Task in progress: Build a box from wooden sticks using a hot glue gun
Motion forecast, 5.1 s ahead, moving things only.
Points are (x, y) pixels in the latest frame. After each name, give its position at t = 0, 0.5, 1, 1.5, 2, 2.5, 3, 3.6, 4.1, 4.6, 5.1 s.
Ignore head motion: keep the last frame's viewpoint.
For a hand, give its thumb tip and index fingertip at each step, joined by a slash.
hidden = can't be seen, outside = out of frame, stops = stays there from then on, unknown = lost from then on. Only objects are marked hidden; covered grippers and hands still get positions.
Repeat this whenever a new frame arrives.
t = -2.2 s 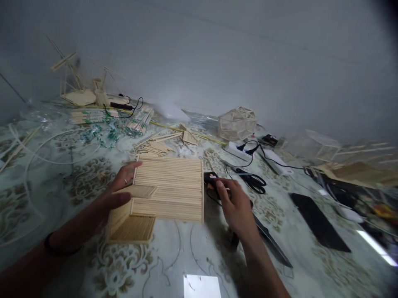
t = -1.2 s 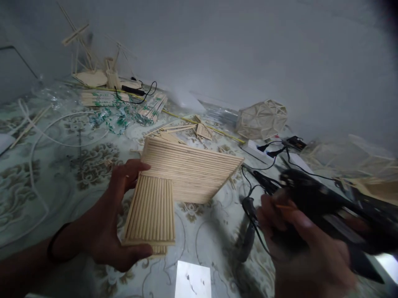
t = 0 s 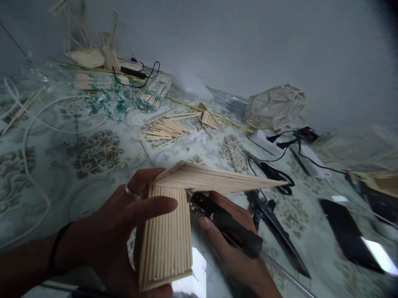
wooden stick box structure: (177, 209) (178, 207) (178, 206) (177, 180) (163, 175) (163, 184) (162, 193) (161, 192) (147, 208) (135, 222) (146, 225)
black hot glue gun: (225, 222) (227, 221) (224, 219) (227, 216) (243, 177) (236, 176) (236, 176) (231, 180) (231, 178) (233, 181) (233, 181)
short wooden stick: (146, 152) (146, 152) (146, 152) (146, 152) (146, 152) (146, 152) (146, 152) (146, 152) (146, 152) (146, 152) (157, 176)
left hand: (166, 293)/(176, 198) (166, 295)/(175, 202) (170, 291)/(176, 199) (159, 243)/(156, 165) (149, 157)/(145, 155) unknown
right hand: (196, 212)/(202, 223) (198, 211)/(204, 225) (196, 210)/(211, 230) (200, 213)/(210, 225) (240, 173)/(231, 180) (230, 174)/(225, 185) (235, 175)/(232, 187) (239, 180)/(241, 192) (238, 180)/(238, 188) (151, 156)/(154, 153) (147, 155)/(152, 150)

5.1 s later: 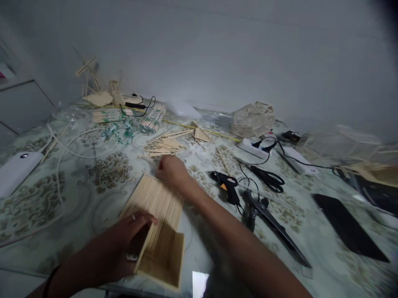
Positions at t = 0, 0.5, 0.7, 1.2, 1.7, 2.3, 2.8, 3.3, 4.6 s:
wooden stick box structure: (157, 228) (167, 223) (169, 226) stops
short wooden stick: (161, 181) (172, 202) (172, 198) (172, 187) (169, 189) (170, 191) (173, 187) (176, 187) (203, 185)
left hand: (142, 263)/(159, 226) (150, 237)/(164, 215) (157, 214)/(163, 218) (158, 212)/(162, 218) (160, 213)/(158, 220) (158, 212)/(160, 218) (160, 208)/(167, 211) (162, 206)/(165, 209) (131, 144)/(114, 166)
right hand: (153, 169)/(157, 164) (187, 206)/(186, 211) (184, 207)/(183, 213) (185, 208)/(183, 213) (189, 210)/(182, 215) (190, 208)/(187, 212) (190, 202)/(188, 206) (190, 199)/(190, 201) (215, 189)/(214, 197)

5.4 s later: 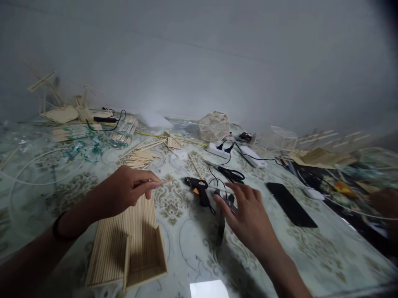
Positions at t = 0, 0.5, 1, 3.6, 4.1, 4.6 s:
long-handled black cutting shears: (224, 211) (240, 219) (265, 209) hidden hidden hidden
short wooden stick: (160, 182) (168, 181) (174, 179) (151, 226) (152, 229) (156, 193)
left hand: (158, 183)/(156, 194) (160, 185)/(161, 193) (167, 185)/(161, 197) (145, 234)/(154, 234) (144, 231)/(148, 232) (147, 204)/(144, 204)
right hand: (213, 196)/(218, 189) (244, 239)/(249, 216) (254, 222)/(250, 212) unknown

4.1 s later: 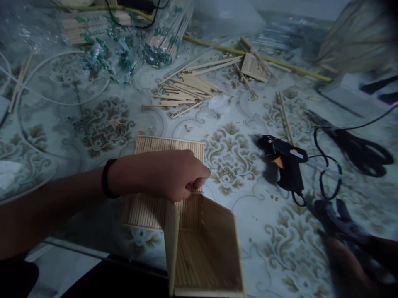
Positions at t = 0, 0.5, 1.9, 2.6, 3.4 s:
long-handled black cutting shears: hidden hidden (284, 170) (302, 172) (279, 173)
short wooden stick: (195, 192) (222, 150) hidden (184, 187) (194, 182)
left hand: (183, 189)/(190, 195) (202, 165)/(197, 163) (226, 179)/(225, 183) (190, 180)/(197, 182) (189, 180)/(194, 188)

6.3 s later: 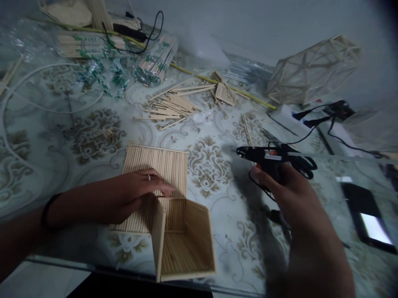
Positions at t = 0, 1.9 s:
black hot glue gun: (267, 159) (234, 169)
left hand: (138, 198)/(173, 199) (175, 198)/(165, 189)

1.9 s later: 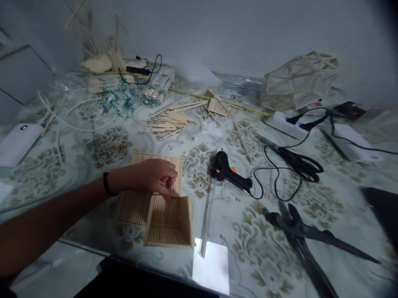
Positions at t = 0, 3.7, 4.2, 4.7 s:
black hot glue gun: (227, 171) (227, 171) (226, 171) (236, 161)
short wooden stick: (173, 196) hidden (159, 165) (160, 168)
left hand: (173, 197)/(163, 188) (168, 178)/(167, 180) (156, 165)/(160, 167) (155, 166)/(162, 171)

